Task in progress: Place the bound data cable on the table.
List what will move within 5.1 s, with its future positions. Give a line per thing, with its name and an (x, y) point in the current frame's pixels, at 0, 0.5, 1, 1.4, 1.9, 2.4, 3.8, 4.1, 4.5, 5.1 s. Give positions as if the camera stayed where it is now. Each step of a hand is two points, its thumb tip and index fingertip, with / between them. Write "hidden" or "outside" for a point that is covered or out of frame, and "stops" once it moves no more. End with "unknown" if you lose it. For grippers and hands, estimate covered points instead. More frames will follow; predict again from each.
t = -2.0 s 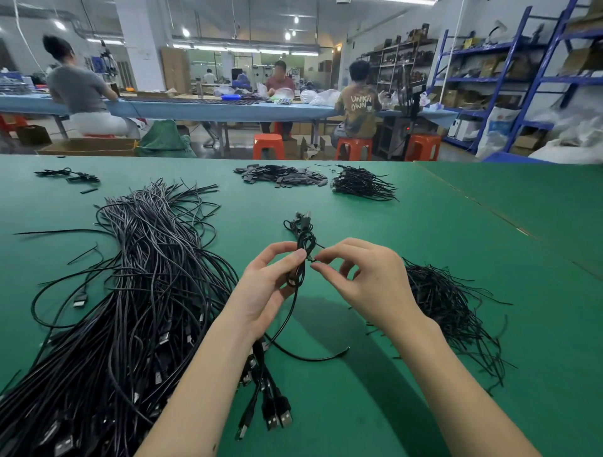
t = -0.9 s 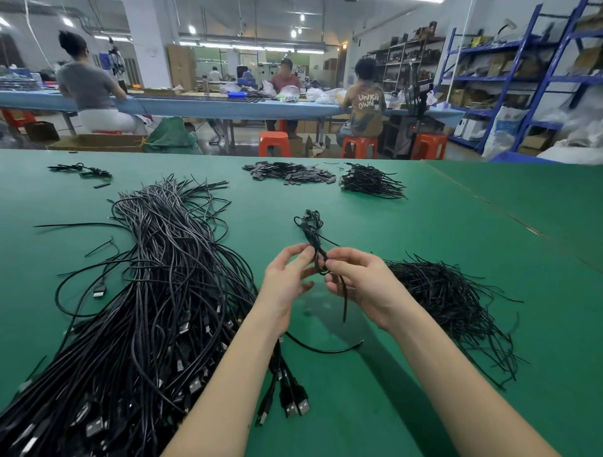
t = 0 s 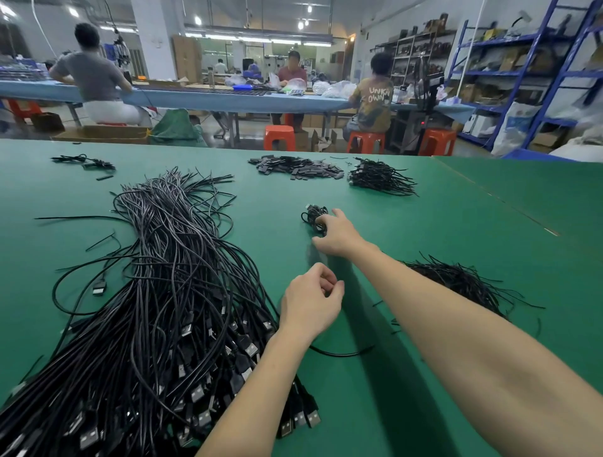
black USB cable: hidden hidden hidden (288, 330) (297, 293) (357, 269) (388, 284) (390, 295) (404, 326) (394, 275)
left hand: (340, 280)/(333, 283) (336, 271)/(330, 278) (311, 250)/(308, 263) (300, 264)/(299, 272) (301, 258)/(304, 271) (362, 244)/(375, 273) (282, 223)/(297, 231) (291, 223)/(308, 237) (308, 212)/(334, 228) (334, 230)/(374, 251)
right hand: (317, 240)/(317, 225) (339, 246)/(335, 242) (305, 310)/(300, 317) (285, 338)/(279, 320) (318, 301)/(318, 295) (383, 217)/(355, 228) (424, 283)/(394, 282) (428, 296)/(392, 283) (390, 318)/(381, 319) (368, 250)/(358, 246)

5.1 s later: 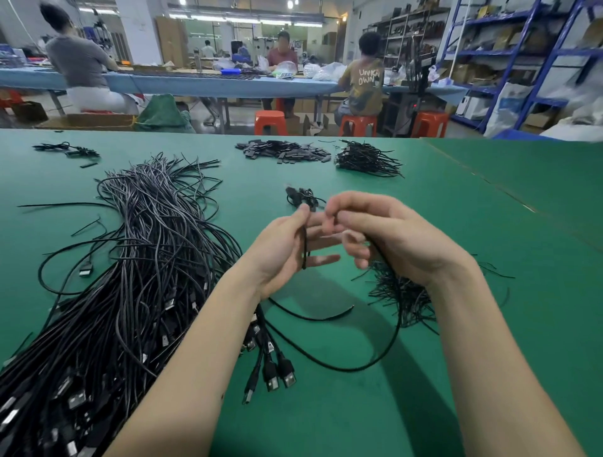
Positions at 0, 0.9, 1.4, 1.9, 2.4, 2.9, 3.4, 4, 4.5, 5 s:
black USB cable: (363, 245) (302, 240) (293, 228) (316, 253) (296, 231) (312, 238) (318, 231) (331, 227) (333, 231) (317, 236)
left hand: (308, 206)/(345, 224) (296, 205)/(322, 226) (280, 190)/(319, 200) (322, 225)/(342, 252) (285, 201)/(313, 210) (304, 202)/(304, 224) (314, 220)/(326, 224) (324, 240)/(337, 230) (326, 227)/(324, 233) (310, 230)/(308, 234)
right hand: (336, 221)/(325, 217) (322, 223)/(312, 222) (340, 284)/(325, 276) (344, 218)/(342, 208) (317, 264)/(305, 266) (319, 227)/(317, 226) (325, 213)/(325, 209) (314, 206)/(323, 205) (346, 198)/(339, 214) (379, 272)/(364, 264)

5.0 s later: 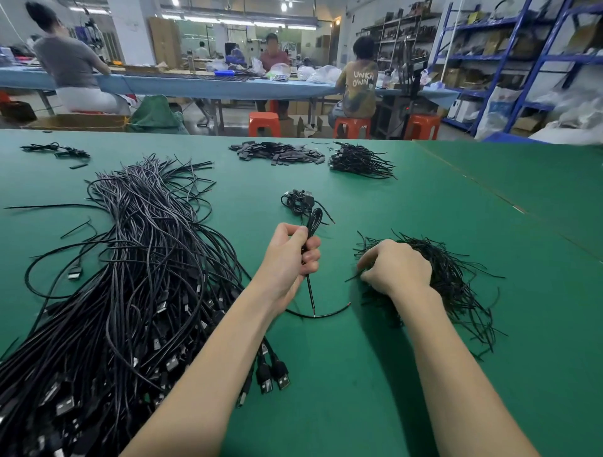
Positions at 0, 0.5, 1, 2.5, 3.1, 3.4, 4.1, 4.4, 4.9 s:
black USB cable: (310, 237) (307, 239) (306, 245) (332, 240) (321, 233) (308, 232) (305, 241) (310, 243) (307, 236)
black twist tie: (359, 274) (342, 226) (302, 230) (335, 238) (318, 226) (312, 227) (312, 232) (320, 234) (310, 230)
left hand: (303, 231)/(301, 235) (301, 235)/(297, 240) (302, 234)/(299, 240) (327, 232)/(319, 245) (320, 232)/(315, 240) (314, 234)/(309, 229) (312, 238)/(311, 233) (320, 242)/(321, 238) (308, 229)/(308, 227)
right hand: (372, 272)/(357, 265) (345, 228)/(346, 235) (307, 232)/(308, 230) (337, 242)/(338, 226) (316, 221)/(314, 211) (315, 230)/(314, 218) (315, 227)/(317, 230) (324, 229)/(323, 230) (314, 229)/(315, 227)

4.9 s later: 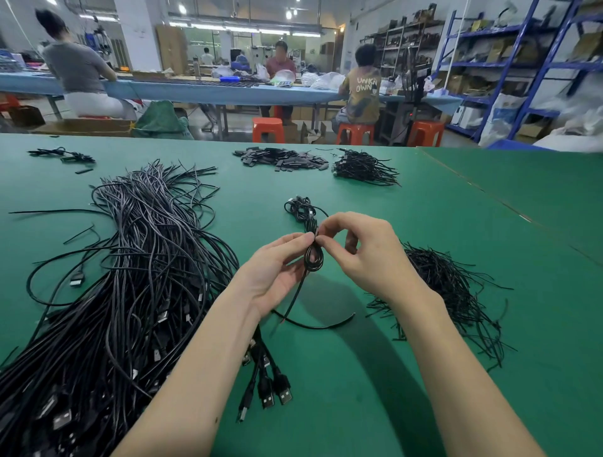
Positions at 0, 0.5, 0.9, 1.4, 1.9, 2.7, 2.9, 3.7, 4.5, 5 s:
black USB cable: (312, 245) (310, 239) (333, 224) (316, 232) (317, 240) (307, 244) (311, 246) (315, 238) (303, 234) (305, 237)
black twist tie: (315, 239) (313, 231) (336, 231) (329, 223) (318, 236) (312, 243) (315, 249) (319, 239) (311, 237) (312, 240)
left hand: (313, 238)/(313, 236) (309, 232)/(314, 228) (334, 232)/(327, 218) (314, 245)/(323, 226) (314, 233)/(320, 232) (308, 237)/(320, 238) (312, 243)/(317, 239) (314, 236)/(320, 228) (307, 229)/(315, 221) (307, 231)/(318, 223)
right hand: (319, 238)/(320, 236) (313, 231)/(322, 235) (333, 233)/(340, 239) (332, 225)/(335, 228) (322, 241)/(322, 235) (315, 245)/(317, 244) (312, 255)/(316, 261) (318, 242)/(323, 253) (316, 239)/(316, 234) (313, 258)/(314, 256)

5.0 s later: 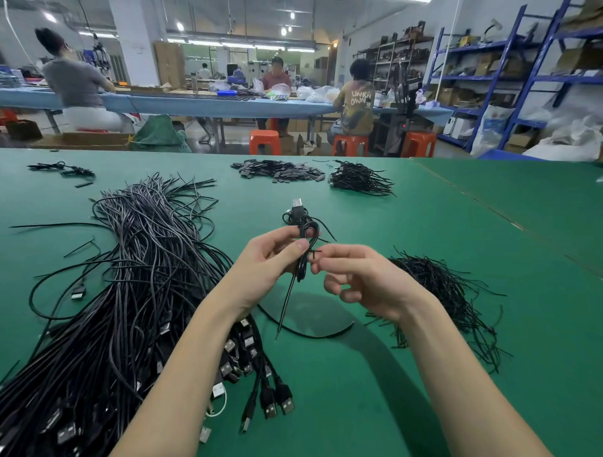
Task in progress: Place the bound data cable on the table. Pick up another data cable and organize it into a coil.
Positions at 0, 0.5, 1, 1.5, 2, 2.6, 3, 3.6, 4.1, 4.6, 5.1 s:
black USB cable: (305, 248) (305, 252) (304, 250) (304, 254) (293, 237) (290, 225) stops
black twist tie: (312, 251) (311, 248) (307, 250) (308, 254) (291, 236) hidden hidden hidden hidden hidden hidden
black USB cable: (290, 331) (290, 331) (290, 331) (290, 331) (290, 331) (290, 331) (290, 331) (300, 264) (307, 282) (319, 267) (335, 219)
left hand: (306, 241)/(317, 234) (307, 246)/(315, 236) (305, 247)/(312, 237) (302, 251)/(306, 238) (274, 244)/(277, 243) (276, 247)/(282, 249) (270, 235)/(282, 251) (271, 239)/(281, 275) (262, 239)/(276, 255) (335, 266)/(330, 299) (262, 292)/(248, 304)
right hand: (313, 268)/(314, 266) (317, 244)/(320, 265) (310, 247)/(317, 254) (312, 248)/(308, 268) (287, 236)/(292, 236) (283, 229)/(284, 222) (276, 307)/(282, 308) (318, 262)/(322, 278) (330, 282)/(335, 298) (302, 253)/(291, 255) (331, 222)/(325, 212)

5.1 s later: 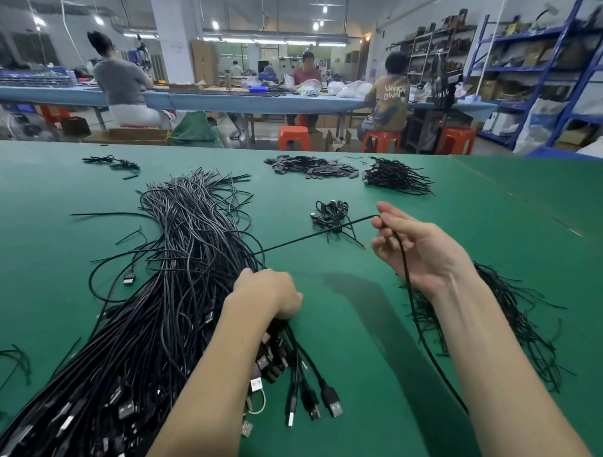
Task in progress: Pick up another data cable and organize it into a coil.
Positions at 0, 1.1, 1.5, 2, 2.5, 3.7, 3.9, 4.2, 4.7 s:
black USB cable: (382, 218) (425, 286) (339, 347) (354, 311) (387, 335) (345, 295) (368, 256) (342, 290) (365, 248)
left hand: (300, 288)/(284, 299) (361, 240)/(394, 281) (339, 241)/(339, 249) (334, 223)/(358, 241) (299, 213)/(306, 227) (302, 207)/(343, 210) (303, 211)/(338, 216) (314, 214)/(344, 214) (354, 252)/(375, 275)
right hand: (379, 221)/(371, 209) (385, 266)/(370, 268) (392, 235)/(377, 237) (368, 227)/(356, 253) (360, 311)/(360, 322) (369, 328)/(345, 317) (387, 291)/(376, 272) (368, 315)/(357, 309) (378, 242)/(374, 233)

